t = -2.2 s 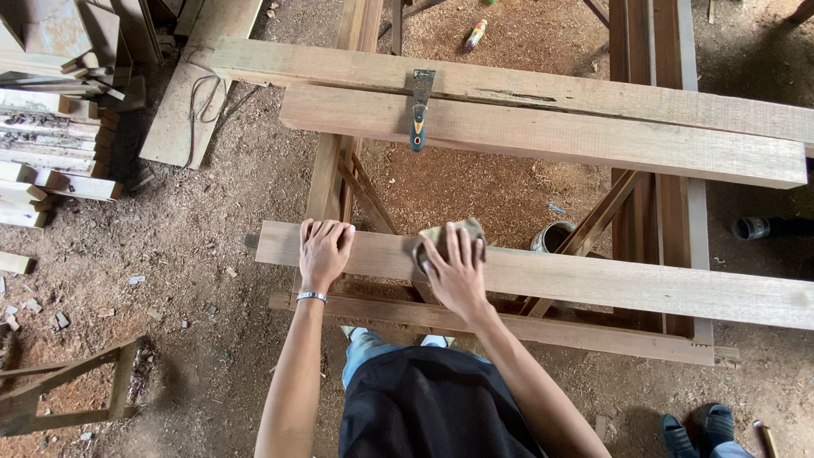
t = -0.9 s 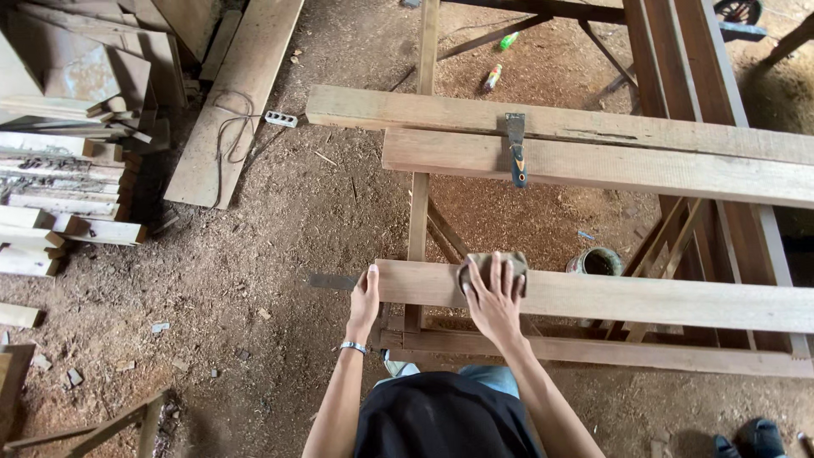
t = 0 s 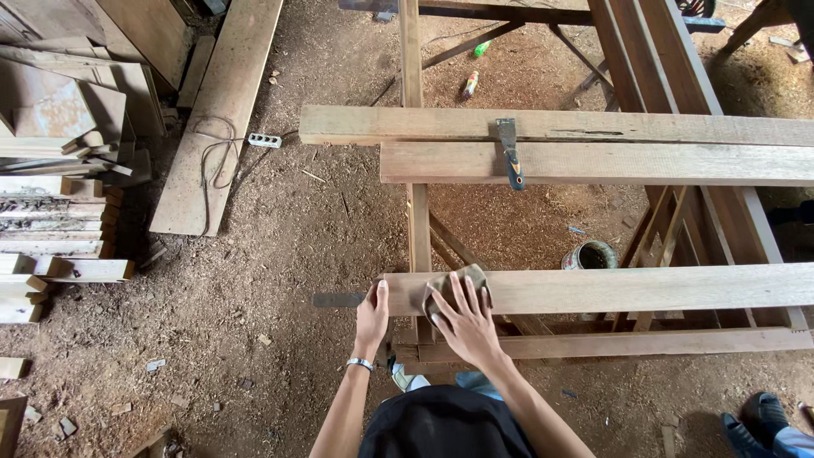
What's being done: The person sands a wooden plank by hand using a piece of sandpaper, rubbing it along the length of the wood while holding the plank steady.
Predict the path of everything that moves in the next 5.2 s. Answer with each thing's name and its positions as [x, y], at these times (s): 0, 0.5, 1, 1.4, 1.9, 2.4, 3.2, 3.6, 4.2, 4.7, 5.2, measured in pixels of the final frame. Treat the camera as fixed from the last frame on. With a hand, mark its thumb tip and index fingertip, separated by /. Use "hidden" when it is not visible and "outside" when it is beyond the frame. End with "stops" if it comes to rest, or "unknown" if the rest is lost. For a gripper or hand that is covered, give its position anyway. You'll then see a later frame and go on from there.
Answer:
folded piece of sandpaper: [457, 291] [427, 285] [427, 277] [432, 283] [427, 291] [411, 288] [433, 287] [409, 294] [414, 295] [396, 283] [403, 279]
left hand: [383, 284]/[384, 282] [378, 286]/[389, 283] [380, 292]/[399, 312] [379, 296]/[398, 311] [379, 318]/[396, 327] [418, 333]/[372, 299] [421, 340]/[377, 304] [421, 338]/[375, 302] [420, 337]/[374, 299] [417, 333]/[378, 299] [415, 331]/[369, 297]
right hand: [437, 318]/[434, 289] [406, 309]/[403, 282] [408, 300]/[406, 273] [414, 311]/[406, 284] [408, 318]/[399, 291] [394, 312]/[386, 285] [414, 318]/[404, 291] [391, 326]/[381, 299] [398, 324]/[389, 298] [380, 315]/[371, 286] [386, 304]/[381, 277]

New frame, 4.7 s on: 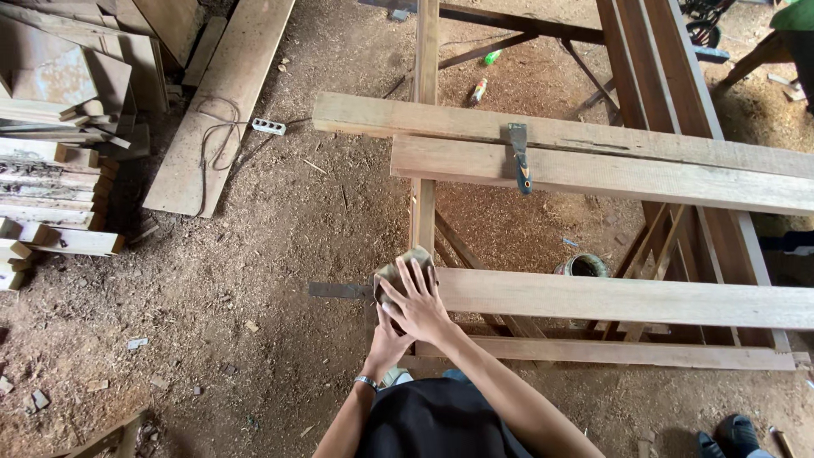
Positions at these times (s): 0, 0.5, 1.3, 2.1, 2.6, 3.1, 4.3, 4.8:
folded piece of sandpaper: [404, 276] [411, 273] [417, 281] [441, 268] [444, 279] [446, 275] [498, 270] [497, 275]
left hand: [419, 329]/[382, 293] [417, 327]/[375, 289] [420, 325]/[375, 286] [422, 322]/[378, 283] [418, 322]/[375, 284] [420, 319]/[375, 281] [407, 314]/[358, 281] [404, 309]/[360, 285]
right hand: [385, 307]/[379, 277] [392, 297]/[388, 270] [402, 308]/[394, 283] [422, 293]/[418, 266] [427, 305]/[419, 280] [430, 301]/[422, 277] [477, 293]/[473, 266] [478, 300]/[473, 273]

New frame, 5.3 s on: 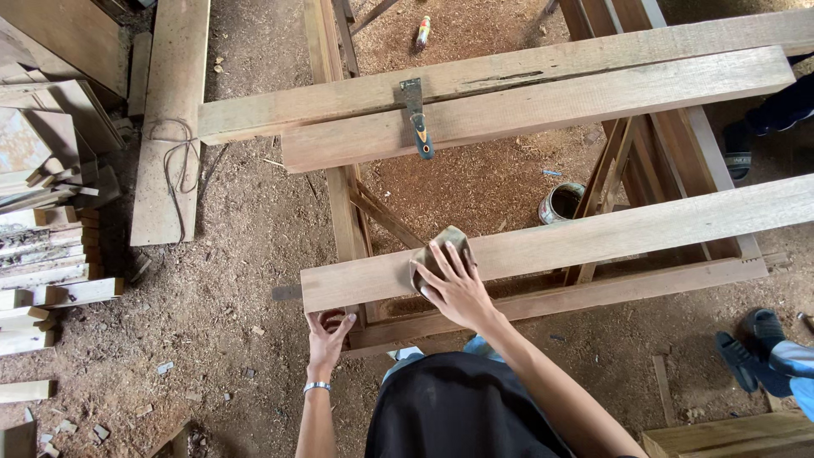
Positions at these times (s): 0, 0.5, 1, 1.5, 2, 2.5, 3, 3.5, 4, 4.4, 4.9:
folded piece of sandpaper: [441, 258] [450, 251] [453, 249] [465, 248] [478, 246] [488, 244] [491, 247] [495, 249] [506, 251] [494, 246] [504, 241]
right hand: [425, 289]/[415, 263] [430, 277]/[424, 250] [432, 275]/[427, 246] [444, 274]/[439, 245] [456, 268]/[452, 239] [467, 265]/[464, 237] [470, 271]/[466, 240] [475, 273]/[471, 244] [485, 275]/[482, 245] [472, 271]/[470, 242] [479, 264]/[479, 233]

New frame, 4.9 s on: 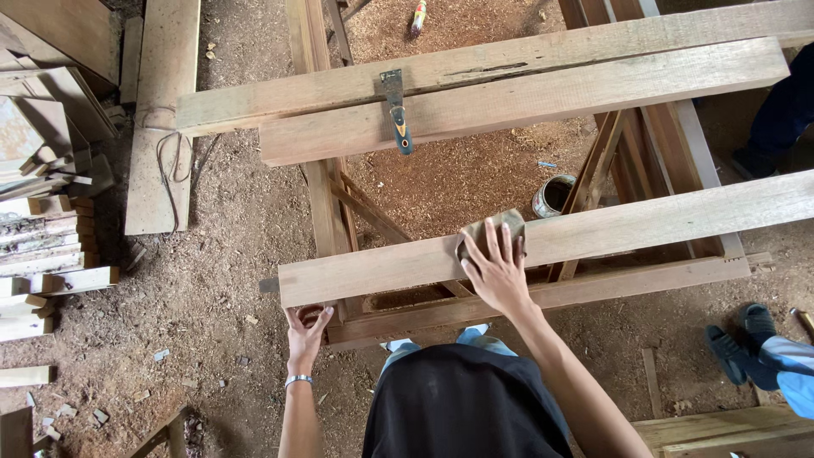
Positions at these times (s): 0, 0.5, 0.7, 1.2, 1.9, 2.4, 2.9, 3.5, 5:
folded piece of sandpaper: [491, 239] [497, 236] [495, 244] [499, 239] [526, 238] [538, 230] [548, 226] [559, 222] [610, 214]
left hand: [332, 310]/[283, 293] [330, 310]/[274, 292] [331, 309]/[267, 299] [430, 277]/[407, 251] [469, 270]/[452, 240] [471, 266]/[454, 234] [472, 266]/[454, 233] [469, 265]/[450, 233] [554, 257]/[545, 218]
right hand: [466, 262]/[466, 230] [473, 259]/[472, 228] [473, 275]/[468, 244] [477, 268]/[471, 236] [503, 261]/[499, 230] [511, 248]/[514, 216] [519, 242]/[523, 211] [530, 242]/[532, 209] [580, 236]/[580, 204]

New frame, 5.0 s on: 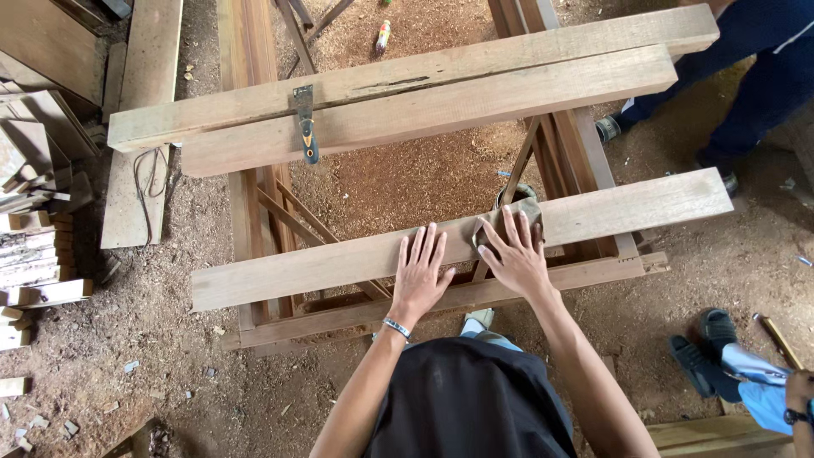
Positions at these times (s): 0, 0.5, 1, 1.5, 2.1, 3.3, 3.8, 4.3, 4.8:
folded piece of sandpaper: [509, 226] [516, 224] [508, 224] [507, 218] [511, 218] [512, 215] [532, 202] [555, 202] [582, 197]
left hand: [454, 269]/[443, 231] [453, 269]/[445, 229] [449, 271]/[443, 229] [446, 270]/[443, 226] [450, 270]/[446, 226] [454, 270]/[447, 227] [465, 272]/[449, 227] [523, 258]/[501, 213] [525, 255]/[513, 209]
right hand: [481, 248]/[482, 217] [494, 253]/[490, 223] [486, 249]/[481, 219] [480, 239]/[482, 208] [485, 239]/[487, 207] [491, 244]/[485, 213] [509, 229]/[505, 200] [534, 226]/[529, 197] [558, 224]/[554, 194]

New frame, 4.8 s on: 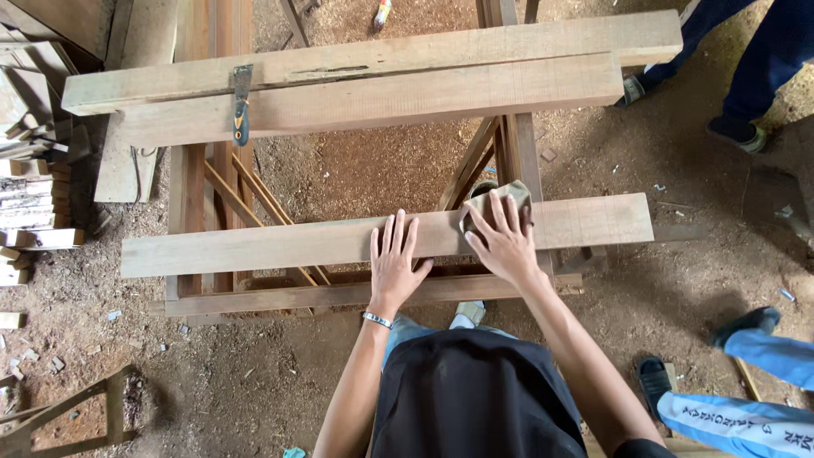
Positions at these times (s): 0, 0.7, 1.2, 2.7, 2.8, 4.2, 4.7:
folded piece of sandpaper: [496, 210] [498, 212] [519, 212] [506, 221] [518, 221] [513, 213] [544, 206]
left hand: [429, 264]/[415, 217] [432, 264]/[415, 218] [434, 263]/[415, 218] [430, 262]/[412, 218] [429, 262]/[411, 218] [420, 264]/[408, 219] [459, 262]/[435, 210]
right hand: [469, 236]/[469, 203] [471, 235]/[472, 205] [491, 233]/[494, 202] [480, 246]/[480, 214] [492, 242]/[490, 211] [482, 224]/[493, 196] [511, 222]/[519, 192]

